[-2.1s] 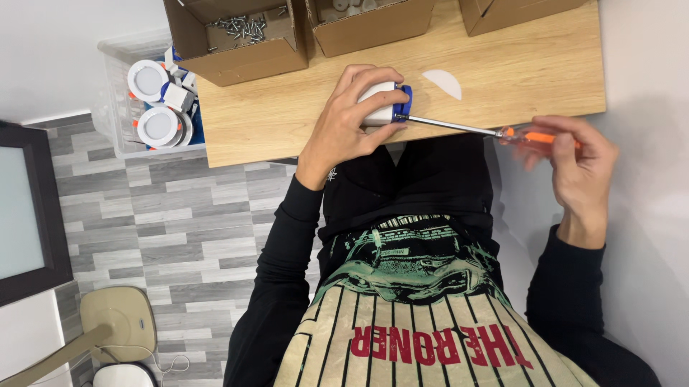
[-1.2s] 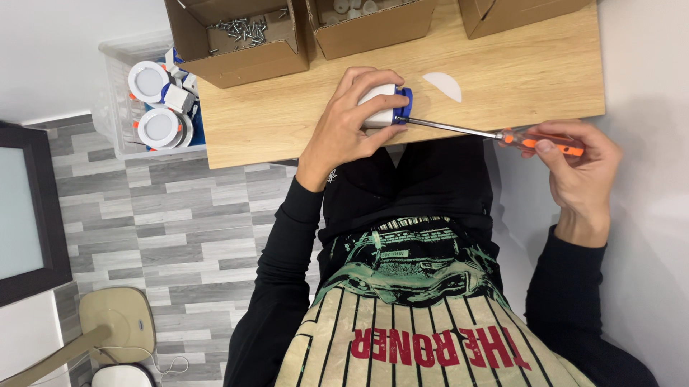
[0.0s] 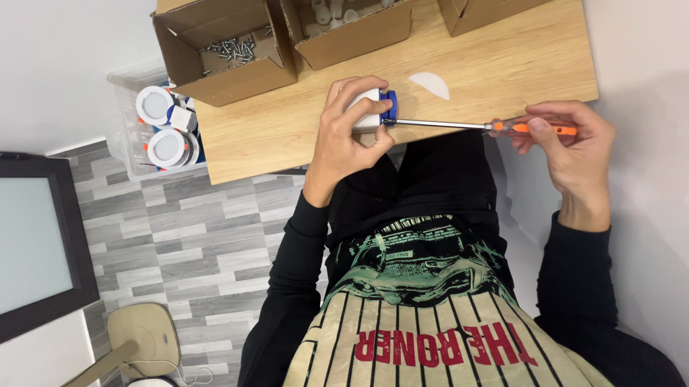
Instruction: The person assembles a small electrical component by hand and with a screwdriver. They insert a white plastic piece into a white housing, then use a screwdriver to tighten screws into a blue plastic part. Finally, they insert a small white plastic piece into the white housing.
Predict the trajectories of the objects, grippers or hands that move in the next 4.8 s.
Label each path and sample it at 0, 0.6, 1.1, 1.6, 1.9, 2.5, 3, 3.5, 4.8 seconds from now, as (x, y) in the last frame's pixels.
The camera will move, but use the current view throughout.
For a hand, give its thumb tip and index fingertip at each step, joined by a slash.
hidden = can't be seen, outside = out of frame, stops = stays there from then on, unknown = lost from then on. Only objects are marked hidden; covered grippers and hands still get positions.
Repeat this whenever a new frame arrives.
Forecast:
orange-handled screwdriver: (494, 127) (495, 125) (494, 119) (496, 119) (500, 117) (503, 116) (505, 116) (515, 118) (560, 97)
left hand: (380, 124)/(386, 112) (379, 126)/(384, 114) (379, 125)/(384, 114) (380, 125)/(386, 113) (380, 126)/(387, 113) (382, 124)/(387, 113) (384, 126)/(388, 114) (391, 123)/(389, 114) (259, 61)/(243, 80)
right hand: (531, 118)/(529, 112) (529, 115)/(531, 108) (533, 103)/(534, 101) (534, 110)/(537, 102) (545, 110)/(536, 94) (547, 95)/(539, 102) (546, 97)/(548, 98) (561, 93)/(558, 95) (632, 107)/(631, 93)

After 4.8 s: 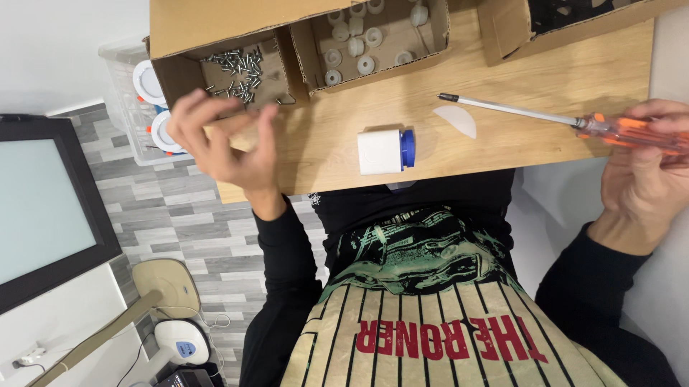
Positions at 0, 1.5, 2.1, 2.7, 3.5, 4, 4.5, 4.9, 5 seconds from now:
orange-handled screwdriver: (579, 124) (537, 147) (535, 148) (529, 152) stops
blue socket with hinged lid: (408, 148) (402, 136) (407, 133) stops
left hand: (273, 103)/(258, 120) (414, 161)/(401, 144) (412, 159)/(408, 144) stops
right hand: (649, 149)/(653, 129) (631, 132)/(612, 129) (612, 126)/(602, 128) (574, 159)/(597, 145) (572, 158)/(592, 138) (566, 159)/(588, 142) (577, 152)/(587, 136) (587, 132)/(572, 127) (582, 139)/(575, 129)

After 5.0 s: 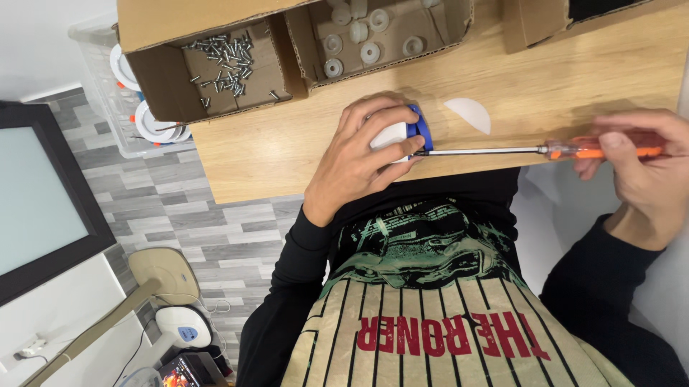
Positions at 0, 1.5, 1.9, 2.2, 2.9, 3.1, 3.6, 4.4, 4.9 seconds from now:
orange-handled screwdriver: (547, 149) (549, 147) (547, 151) (552, 146) (560, 148) (564, 145) (573, 140) (585, 85) (575, 83)
white plastic housing: (391, 138) (389, 139) (388, 139) (389, 140) (390, 140) (389, 140) (386, 135) (394, 141) (397, 155)
blue socket with hinged lid: (420, 129) (418, 130) (417, 130) (418, 131) (418, 132) (415, 131) (414, 133) (416, 137) (417, 148)
left hand: (421, 155)/(420, 141) (416, 158)/(414, 146) (413, 153)/(414, 146) (413, 153)/(415, 145) (418, 151)/(414, 147) (421, 151)/(414, 146) (383, 154)/(377, 146) (433, 174)/(420, 111) (440, 180)/(431, 117)
right hand: (605, 132)/(596, 120) (583, 152)/(620, 131) (606, 131)/(611, 122) (603, 151)/(626, 128) (613, 158)/(641, 138) (619, 157)/(648, 139) (633, 154)/(660, 140) (624, 97)/(656, 90) (591, 96)/(617, 90)

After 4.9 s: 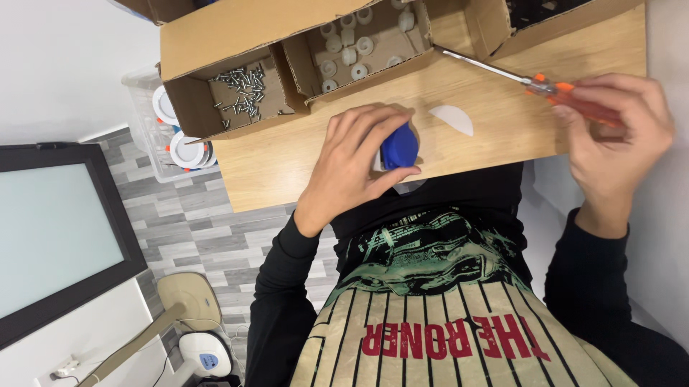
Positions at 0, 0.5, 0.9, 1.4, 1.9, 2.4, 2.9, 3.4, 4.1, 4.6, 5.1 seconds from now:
orange-handled screwdriver: (536, 84) (519, 82) (516, 85) (516, 85) (516, 85) (516, 85) (463, 55) (512, 78) (471, 102) outside outside
white plastic housing: (381, 154) (393, 149) (396, 150) (387, 155) (378, 161) (369, 166) stops
blue socket with hinged lid: (399, 147) (379, 150) (377, 150) (382, 167) (378, 158) (310, 183) (294, 199) (318, 173) (283, 173) (215, 33) (220, 21)
black rubber gasket: hidden hidden hidden (400, 166) (419, 154) hidden hidden hidden hidden hidden hidden
left hand: (421, 174)/(407, 118) (400, 173)/(390, 118) (399, 171)/(393, 133) (405, 198)/(388, 157) (400, 182)/(367, 147) (323, 215)/(290, 173) (275, 225)/(284, 182) (275, 172)/(316, 158) (213, 199)/(291, 145) (93, 10)/outside outside
right hand: (554, 94)/(575, 87) (532, 95)/(542, 89) (413, 151)/(410, 136) (403, 148)/(390, 136) (447, 126)/(444, 127) (559, 39)/(567, 15) (469, 75)/(470, 68) (538, 95)/(517, 77) (488, 88)/(455, 103) outside outside

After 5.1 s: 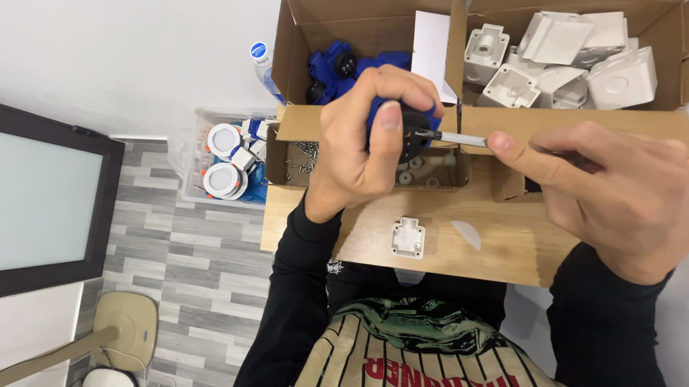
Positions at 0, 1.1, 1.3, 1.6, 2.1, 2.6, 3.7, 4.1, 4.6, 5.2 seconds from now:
orange-handled screwdriver: (538, 149) (539, 153) (526, 147) (519, 146) (528, 153) (520, 155) (579, 87) (561, 150) (517, 168) (607, 164)
blue socket with hinged lid: (409, 128) (405, 130) (401, 123) (396, 121) (376, 123) (395, 122) (380, 86) (453, 109) (463, 124) (452, 135)
left hand: (394, 103)/(423, 104) (387, 105)/(422, 107) (372, 88)/(413, 95) (367, 86)/(409, 91) (338, 102)/(377, 92) (360, 88)/(402, 92) (415, 112)/(392, 49) (441, 112)/(457, 73) (437, 109)/(485, 76) (428, 95)/(466, 116)
right hand: (590, 125)/(498, 137) (576, 135)/(495, 149) (549, 146)/(472, 141) (510, 119)/(467, 136) (575, 129)/(483, 144) (500, 135)/(462, 147) (568, 90)/(580, 60) (469, 156)/(540, 62) (444, 149)/(489, 87) (556, 131)/(515, 87)

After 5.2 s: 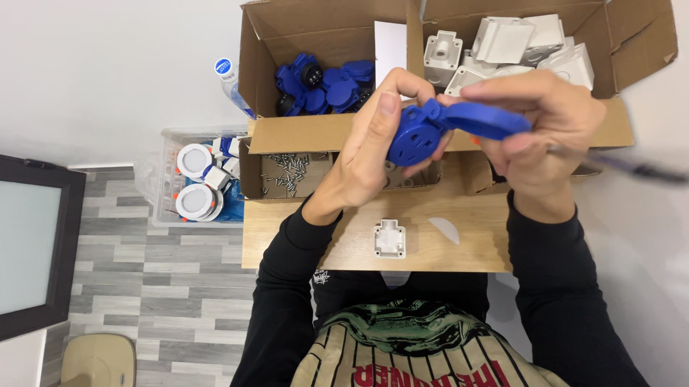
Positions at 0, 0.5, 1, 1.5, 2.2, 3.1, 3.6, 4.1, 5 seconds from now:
orange-handled screwdriver: (560, 149) (562, 156) (504, 185) (577, 174) (489, 197) (537, 197) (534, 191) (533, 192) (542, 190)
blue socket with hinged lid: (420, 134) (420, 131) (427, 154) (416, 158) (422, 160) (439, 138) (434, 144) (425, 136) (293, 82)
left hand: (393, 97)/(431, 115) (396, 96)/(429, 114) (389, 130)/(434, 118) (381, 125)/(425, 139) (409, 183)/(428, 121) (452, 172)/(426, 100) (448, 178)/(433, 108) (433, 151)/(421, 131) (271, 82)/(290, 47)
right hand: (512, 123)/(472, 86) (506, 148)/(483, 83) (412, 196)/(471, 116) (517, 174)/(481, 121) (424, 182)/(459, 146) (475, 143)/(490, 112) (476, 152)/(487, 112) (456, 159)/(472, 126) (471, 130)/(494, 112)

